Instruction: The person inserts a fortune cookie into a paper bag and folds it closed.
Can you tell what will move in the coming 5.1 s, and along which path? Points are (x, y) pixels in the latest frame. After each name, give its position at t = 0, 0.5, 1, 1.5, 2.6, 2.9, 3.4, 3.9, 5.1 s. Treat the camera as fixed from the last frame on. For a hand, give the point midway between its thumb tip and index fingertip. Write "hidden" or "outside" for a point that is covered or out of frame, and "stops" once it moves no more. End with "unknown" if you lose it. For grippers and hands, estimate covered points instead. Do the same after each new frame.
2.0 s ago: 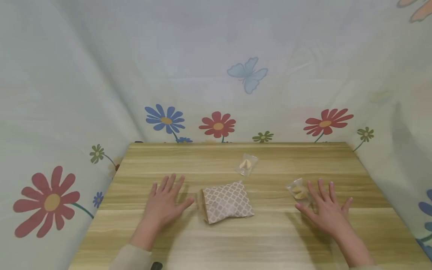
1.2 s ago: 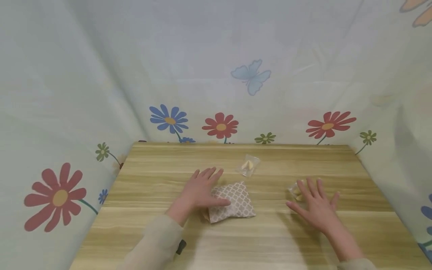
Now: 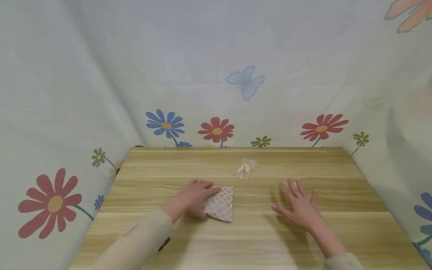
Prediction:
patterned paper bag: (215, 203) (211, 201) (207, 198) (208, 200) (208, 202) (210, 202) (215, 203) (218, 200) (219, 197)
left hand: (210, 201) (209, 195) (216, 192) (216, 199) (207, 190) (209, 193) (219, 198) (220, 205) (219, 195)

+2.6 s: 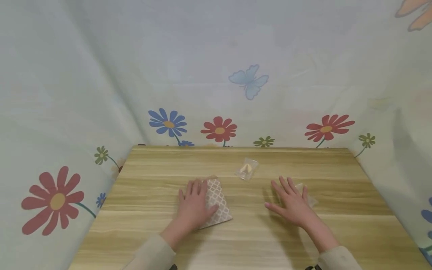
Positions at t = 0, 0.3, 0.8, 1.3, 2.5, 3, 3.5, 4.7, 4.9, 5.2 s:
patterned paper bag: (210, 202) (211, 202) (217, 203) (220, 201) (221, 197) stops
left hand: (209, 190) (211, 193) (221, 198) (222, 205) (221, 195) (221, 193) (219, 193) stops

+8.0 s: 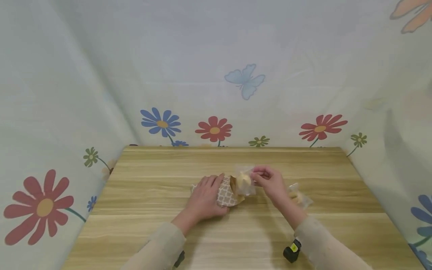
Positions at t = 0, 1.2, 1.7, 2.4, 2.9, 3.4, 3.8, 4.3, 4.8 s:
patterned paper bag: (223, 192) (226, 193) (227, 192) (229, 191) (232, 190) (234, 187) (234, 188) (232, 190) (231, 191)
wrapped fortune cookie: (245, 181) (239, 188) (238, 189) (239, 187) hidden hidden hidden hidden hidden
left hand: (222, 189) (224, 190) (226, 189) (228, 188) (230, 187) (232, 184) (231, 186) stops
right hand: (247, 172) (238, 180) (236, 180) (247, 179) (243, 184) (245, 179) (250, 180) (285, 179) (297, 187)

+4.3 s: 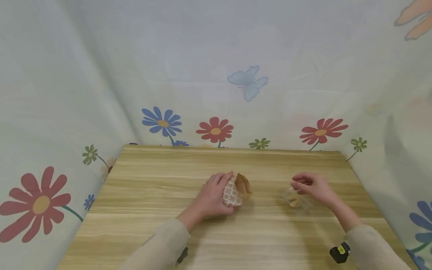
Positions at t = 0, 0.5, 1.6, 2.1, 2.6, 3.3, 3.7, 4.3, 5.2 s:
wrapped fortune cookie: (295, 200) (295, 200) (293, 198) (287, 191) (264, 181) (252, 184) (251, 186) (245, 185) (245, 188)
right hand: (285, 181) (297, 189) (293, 199) (286, 192) (266, 182) (254, 188) (253, 190) (245, 188) (242, 192)

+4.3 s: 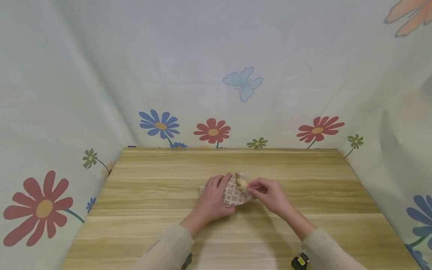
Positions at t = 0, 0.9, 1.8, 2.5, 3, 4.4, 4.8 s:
right hand: (243, 188) (240, 192) (246, 184) (246, 179) (245, 179) (242, 193) (248, 186)

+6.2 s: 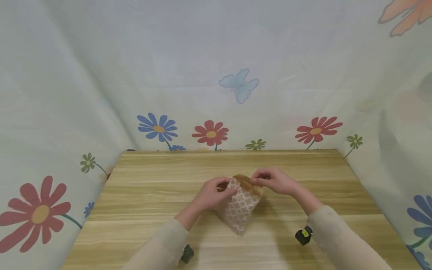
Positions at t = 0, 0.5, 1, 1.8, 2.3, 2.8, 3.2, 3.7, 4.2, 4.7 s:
left hand: (231, 185) (225, 184) (224, 184) (223, 184) (222, 184) (223, 184) stops
right hand: (247, 181) (246, 178) (249, 185) (250, 185) (252, 186) (251, 186) (251, 186) (250, 185) (250, 179) (235, 186)

